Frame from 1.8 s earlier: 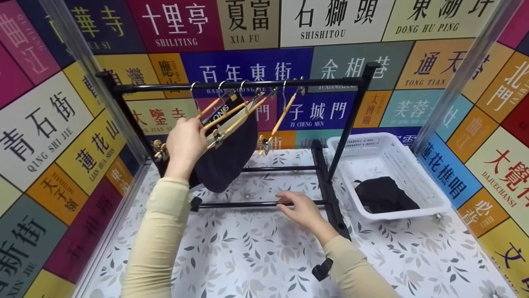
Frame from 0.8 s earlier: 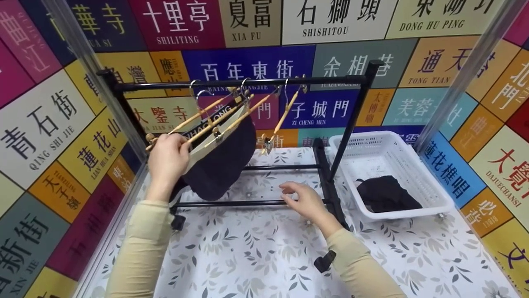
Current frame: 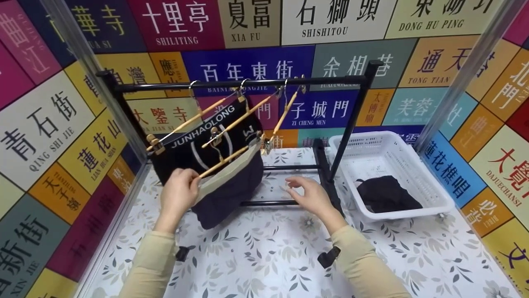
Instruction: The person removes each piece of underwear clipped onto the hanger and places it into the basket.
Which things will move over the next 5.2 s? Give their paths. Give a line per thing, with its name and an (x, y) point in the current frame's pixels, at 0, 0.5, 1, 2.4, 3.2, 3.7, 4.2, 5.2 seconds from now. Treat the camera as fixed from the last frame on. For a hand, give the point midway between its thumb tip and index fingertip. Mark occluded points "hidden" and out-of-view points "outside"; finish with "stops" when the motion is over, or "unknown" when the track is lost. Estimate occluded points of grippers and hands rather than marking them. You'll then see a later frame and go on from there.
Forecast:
navy underwear with cream waistband: (230, 189) (240, 201) (247, 212) (279, 213) (284, 218) stops
wooden clip hanger: (223, 162) (235, 180) (250, 199) (279, 207) (284, 215) (285, 215) (286, 212) (288, 210)
left hand: (204, 175) (216, 191) (230, 204) (257, 204) (263, 212) (263, 212) (265, 209) (267, 206)
right hand: (291, 180) (295, 177) (297, 177) (327, 194) (333, 203) (333, 202) (334, 199) (320, 198)

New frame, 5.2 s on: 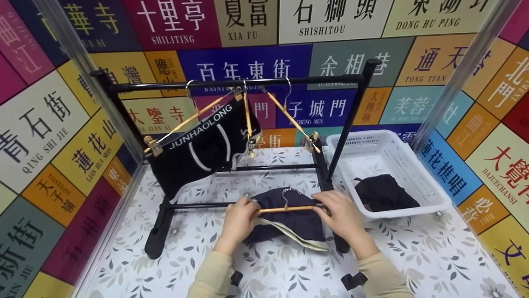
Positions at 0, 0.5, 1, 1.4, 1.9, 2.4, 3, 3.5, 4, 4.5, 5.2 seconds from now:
navy underwear with cream waistband: (285, 221) (285, 221) (286, 222) (286, 222) (285, 222) (286, 222) (286, 221) (282, 237) stops
left hand: (265, 206) (265, 207) (266, 209) (267, 208) (263, 201) (264, 205) (265, 197) (268, 192) (267, 192) (267, 193) (279, 201)

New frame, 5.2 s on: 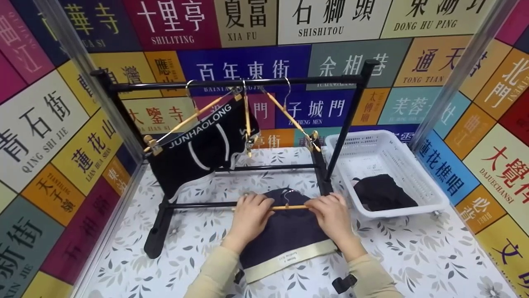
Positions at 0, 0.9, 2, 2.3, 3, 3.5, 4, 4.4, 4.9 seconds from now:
navy underwear with cream waistband: (286, 235) (286, 235) (286, 235) (286, 235) (286, 235) (286, 235) (275, 235) (275, 236) (279, 231)
wooden clip hanger: (287, 207) (284, 208) (264, 199) (261, 199) (255, 196) stops
left hand: (278, 200) (273, 204) (256, 196) (254, 195) (247, 193) (248, 195) stops
right hand: (312, 202) (309, 202) (299, 221) (298, 228) (300, 231) (300, 232) (300, 233) (301, 234) (304, 223)

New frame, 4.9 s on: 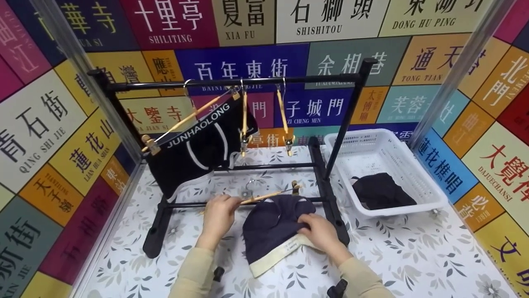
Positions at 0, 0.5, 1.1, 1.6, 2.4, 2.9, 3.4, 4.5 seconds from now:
navy underwear with cream waistband: (277, 231) (295, 222) (325, 199) (363, 177) (383, 180) (373, 183) (375, 184) (380, 185)
wooden clip hanger: (253, 199) (250, 202) (243, 206) (234, 210) (227, 211) (226, 208) (221, 201) (208, 174)
left hand: (245, 197) (242, 200) (236, 205) (229, 209) (221, 210) (219, 207) (214, 201) (200, 176)
right hand: (303, 222) (321, 199) (353, 176) (397, 160) (418, 161) (393, 174) (383, 186) (376, 196)

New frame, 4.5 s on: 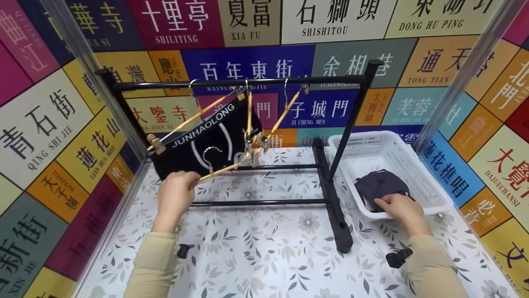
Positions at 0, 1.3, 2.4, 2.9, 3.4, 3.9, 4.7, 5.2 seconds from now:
wooden clip hanger: (212, 174) (198, 115) (204, 112) (202, 112) (204, 115) stops
left hand: (203, 176) (191, 136) (198, 119) (194, 120) (195, 125) (199, 123) (182, 120) (184, 133)
right hand: (380, 198) (384, 189) (352, 187) (350, 189) (350, 189) (346, 184) (336, 182) (329, 184)

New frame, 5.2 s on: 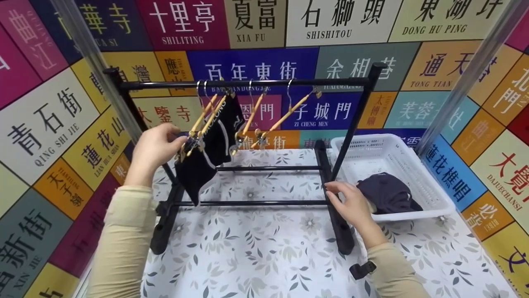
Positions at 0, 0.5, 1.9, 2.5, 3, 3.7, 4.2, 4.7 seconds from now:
black JUNHAOLONG underwear: (210, 151) (212, 152) (204, 147) (198, 141) (183, 159) (200, 188) (215, 198) (234, 208)
wooden clip hanger: (203, 114) (205, 114) (202, 115) (189, 105) (170, 119) (199, 165) (218, 180) (237, 192)
left hand: (189, 132) (198, 135) (182, 135) (168, 126) (146, 143) (173, 182) (190, 189) (206, 194)
right hand: (331, 185) (323, 187) (298, 191) (289, 192) (282, 191) (276, 189) (282, 185) (285, 180)

